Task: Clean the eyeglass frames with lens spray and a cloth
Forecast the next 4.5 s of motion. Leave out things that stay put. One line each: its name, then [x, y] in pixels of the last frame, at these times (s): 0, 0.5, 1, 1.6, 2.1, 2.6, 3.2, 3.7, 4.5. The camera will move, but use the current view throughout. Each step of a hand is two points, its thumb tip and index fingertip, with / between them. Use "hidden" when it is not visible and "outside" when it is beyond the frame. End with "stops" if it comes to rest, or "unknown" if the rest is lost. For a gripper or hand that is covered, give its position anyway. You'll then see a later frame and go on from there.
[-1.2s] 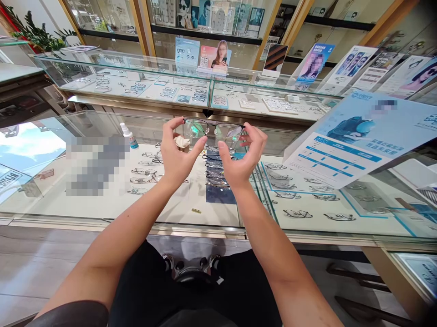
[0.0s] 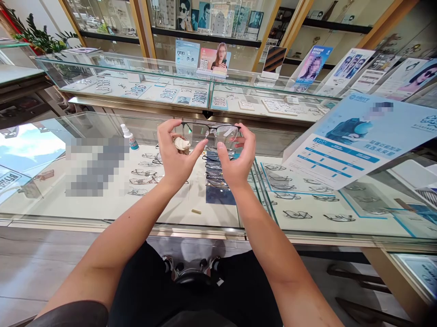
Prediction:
right hand: [219, 145]/[237, 123] [221, 144]/[237, 125] [221, 145]/[241, 124] [220, 144]/[242, 118] [219, 143]/[239, 118] [219, 145]/[243, 115] [230, 142]/[240, 117] [240, 132]/[231, 125] [241, 131]/[235, 132]

